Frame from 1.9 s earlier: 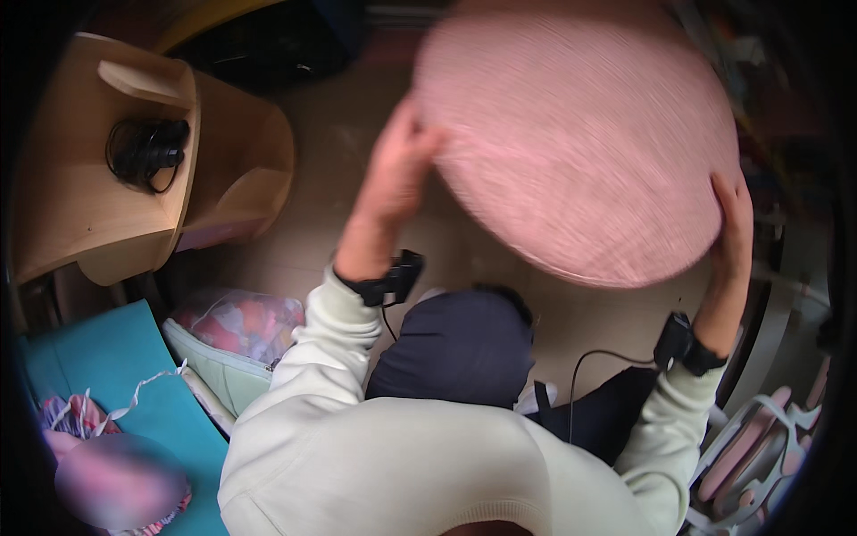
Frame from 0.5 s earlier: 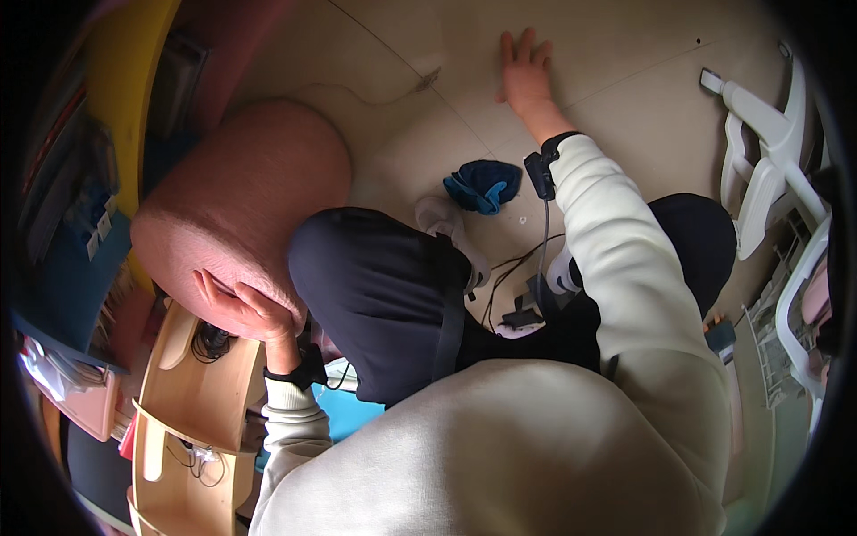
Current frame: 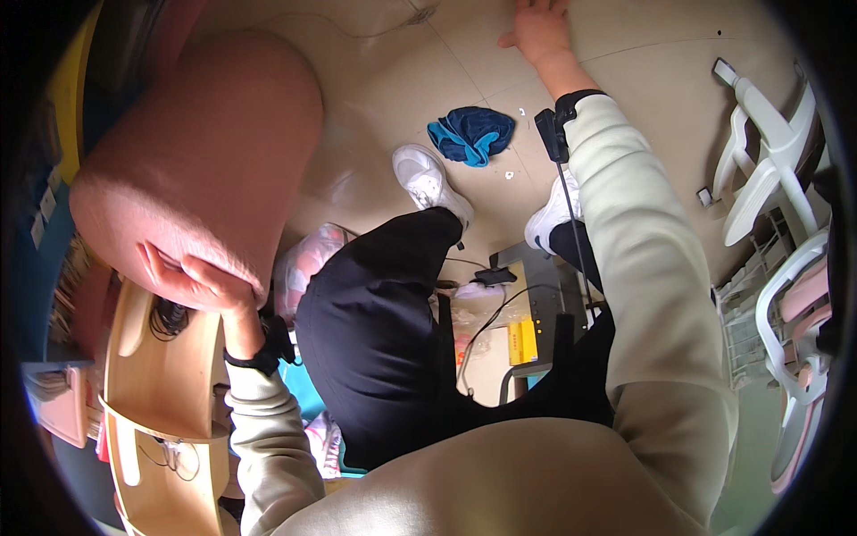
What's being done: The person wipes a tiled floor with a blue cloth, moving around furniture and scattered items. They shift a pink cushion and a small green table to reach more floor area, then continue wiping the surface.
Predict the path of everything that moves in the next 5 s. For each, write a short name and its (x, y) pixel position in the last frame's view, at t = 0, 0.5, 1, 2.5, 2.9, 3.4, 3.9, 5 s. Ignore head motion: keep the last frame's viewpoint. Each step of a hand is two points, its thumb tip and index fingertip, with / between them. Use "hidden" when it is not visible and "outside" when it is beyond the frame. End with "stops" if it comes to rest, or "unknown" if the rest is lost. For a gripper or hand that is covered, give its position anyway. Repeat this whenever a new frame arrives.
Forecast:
pink cylindrical cushion stool: (201, 167) (202, 179) (199, 188) hidden hidden hidden hidden (270, 207)
blue cleaning cloth: (471, 135) (477, 169) (610, 65) outside (510, 129) outside (463, 162) (518, 202)
left hand: (183, 258)/(143, 246) (192, 241)/(152, 230) (246, 315)/(205, 309) (684, 269)/(672, 236) (685, 266)/(670, 234) (673, 281)/(658, 250) (687, 271)/(669, 239) (656, 282)/(647, 259)
right hand: (511, 36)/outside (480, 154)/(473, 143) (619, 50)/(604, 29) outside (522, 136)/(513, 134) outside (473, 140)/(458, 152) (523, 193)/(519, 197)

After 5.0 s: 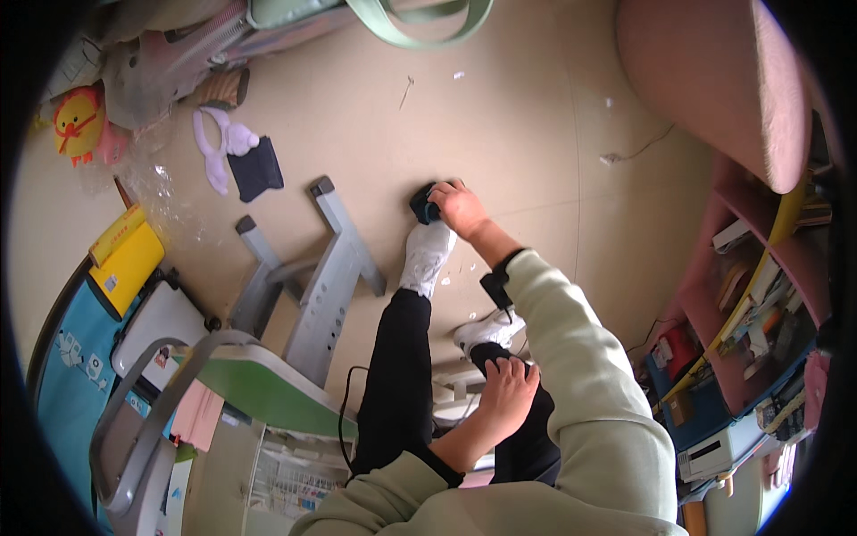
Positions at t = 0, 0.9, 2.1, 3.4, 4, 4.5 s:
blue cleaning cloth: (428, 202) (391, 131) (313, 80) (403, 179) (494, 226) (635, 415)
left hand: (524, 391)/(527, 370) (528, 410)/(534, 373) (566, 391)/(567, 361) (521, 406)/(529, 381) (482, 403)/(491, 378) (308, 526)/(302, 520)
right hand: (441, 208)/(433, 203) (408, 125)/(398, 115) (314, 101)/(304, 89) (427, 174)/(416, 162) (498, 249)/(493, 240) (646, 418)/(640, 404)

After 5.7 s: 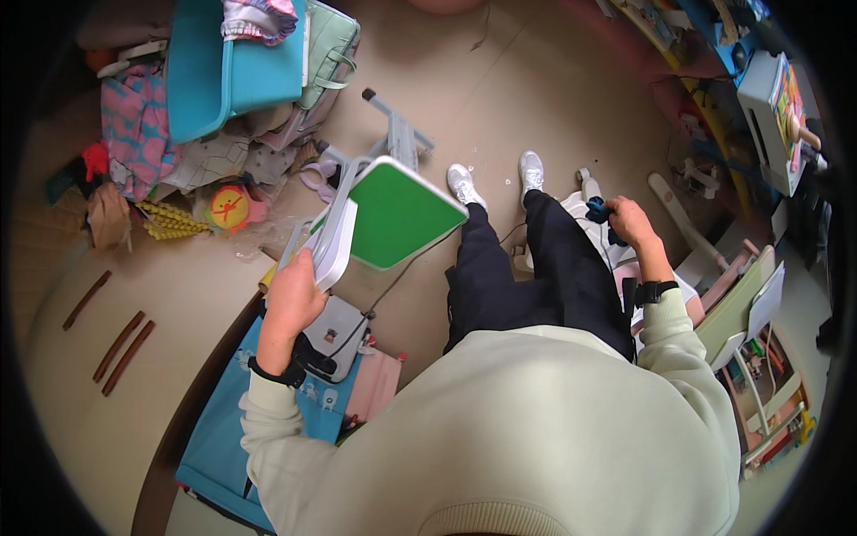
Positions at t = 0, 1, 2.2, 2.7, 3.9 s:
blue cleaning cloth: (601, 214) (593, 262) (440, 270) (477, 251) (406, 175)
green chair with gray metal frame: (388, 212) (379, 51) (400, 107) stops
lavender plush headband: (315, 178) (315, 178) (315, 178) (315, 178) (285, 192)
left hand: (317, 282)/(309, 257) (250, 7)/(252, 6) (440, 282)/(434, 255) (338, 256)/(334, 250) (265, 187)/(259, 189)
right hand: (615, 216)/(606, 209) (604, 273)/(599, 260) (447, 284)/(444, 254) (481, 248)/(479, 240) (405, 176)/(405, 167)

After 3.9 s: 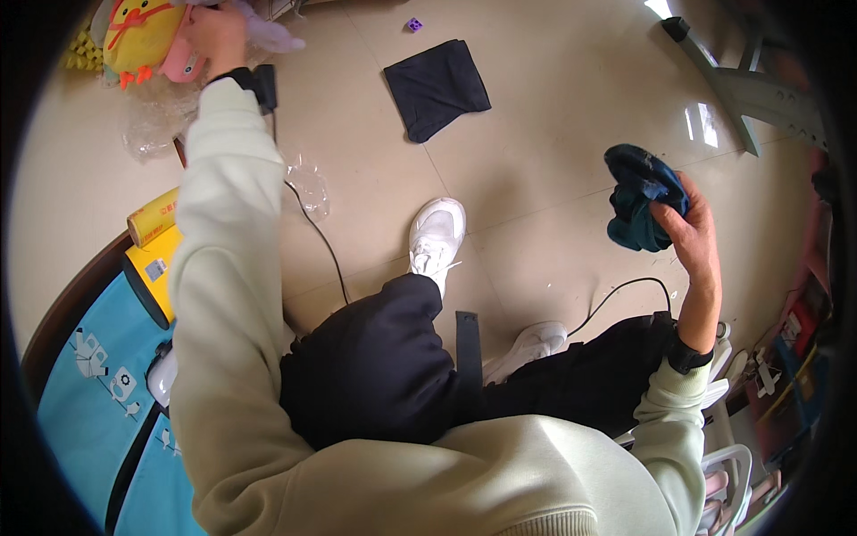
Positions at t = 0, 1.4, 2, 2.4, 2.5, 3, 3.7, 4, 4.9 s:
blue cleaning cloth: (644, 198) (635, 198) (549, 159) (609, 193) (619, 202) (630, 205) (330, 34) (433, 210) (385, 12)
lavender plush headband: (268, 32) (252, 15) stops
black fabric piece: (437, 88) (245, 29) stops
left hand: (233, 1)/(219, 4) (239, 36)/(231, 34) (488, 190)/(503, 138) (416, 35)/(417, 27) (398, 25)/(396, 18) (363, 17)/outside (344, 65)/(325, 38) (409, 235)/(413, 199) (408, 36)/(400, 24)
right hand: (653, 204)/(649, 180) (644, 205)/(641, 180) (577, 180)/(572, 149) (628, 209)/(622, 185) (636, 221)/(631, 197) (645, 228)/(641, 201) (613, 250)/(601, 212) (604, 261)/(596, 225) (611, 286)/(608, 250)

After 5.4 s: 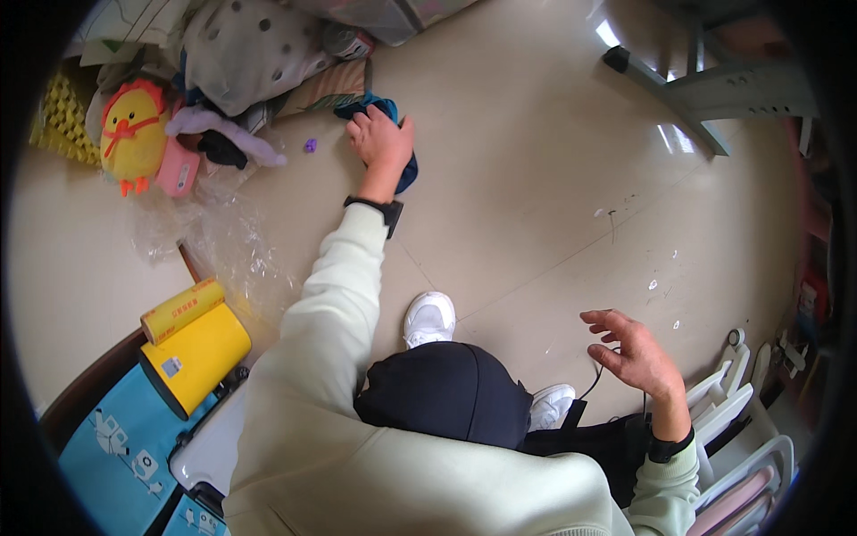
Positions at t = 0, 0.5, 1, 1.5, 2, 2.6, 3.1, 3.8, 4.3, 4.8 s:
blue cleaning cloth: (383, 134) (411, 67) (495, 220) (534, 302) (561, 107) (545, 303) (704, 392) (651, 337) (633, 356) (699, 334)
left hand: (403, 124)/(370, 113) (428, 77)/(424, 50) (468, 210)/(489, 191) (516, 283)/(538, 278) (546, 149)/(560, 133) (542, 296)/(563, 253) (518, 197)/(545, 156) (566, 359)/(557, 299) (528, 358)/(527, 298) (509, 340)/(523, 287)
right hand: (591, 350)/(585, 317) (596, 366)/(595, 332) (602, 369)/(602, 334) (612, 362)/(612, 329) (617, 362)/(617, 332) (545, 316)/(568, 247) (710, 403)/(705, 387) (650, 334)/(670, 325) (635, 369)/(654, 359) (717, 333)/(720, 343)

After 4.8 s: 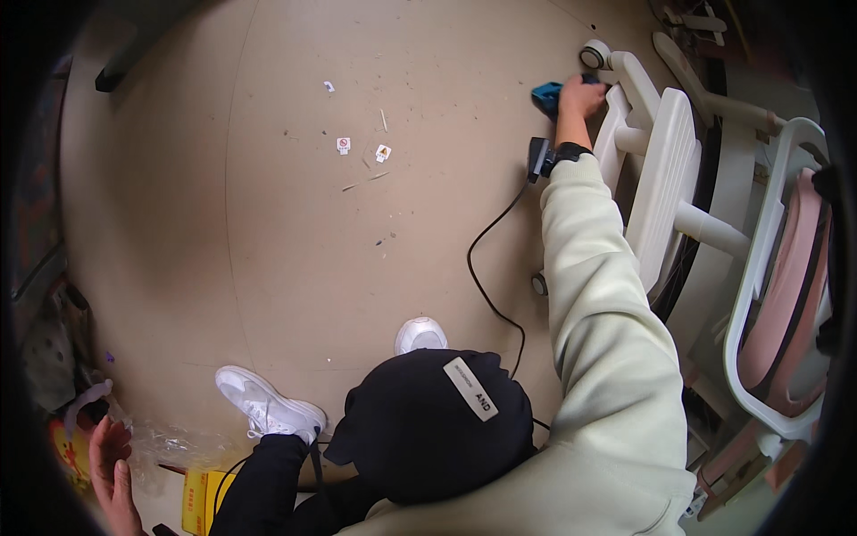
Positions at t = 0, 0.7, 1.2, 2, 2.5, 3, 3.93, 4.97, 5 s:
blue cleaning cloth: (553, 98) (483, 57) (473, 12) (452, 109) (530, 75) (314, 163) (250, 165) (387, 88) (384, 85)
left hand: (121, 456)/(108, 413) (123, 437)/(108, 394) (122, 424)/(110, 386) (126, 421)/(113, 378) (120, 427)/(107, 388) (130, 425)/(117, 383) (139, 453)/(122, 415) (130, 435)/(117, 398) (131, 434)/(118, 397)
right hand: (572, 77)/(591, 83) (512, 48)/(520, 25) (471, 3)/outside (453, 112)/(455, 88) (533, 57)/(552, 43) (327, 174)/(304, 160) (260, 171)/(239, 163) (379, 85)/(390, 56) (371, 92)/(383, 61)

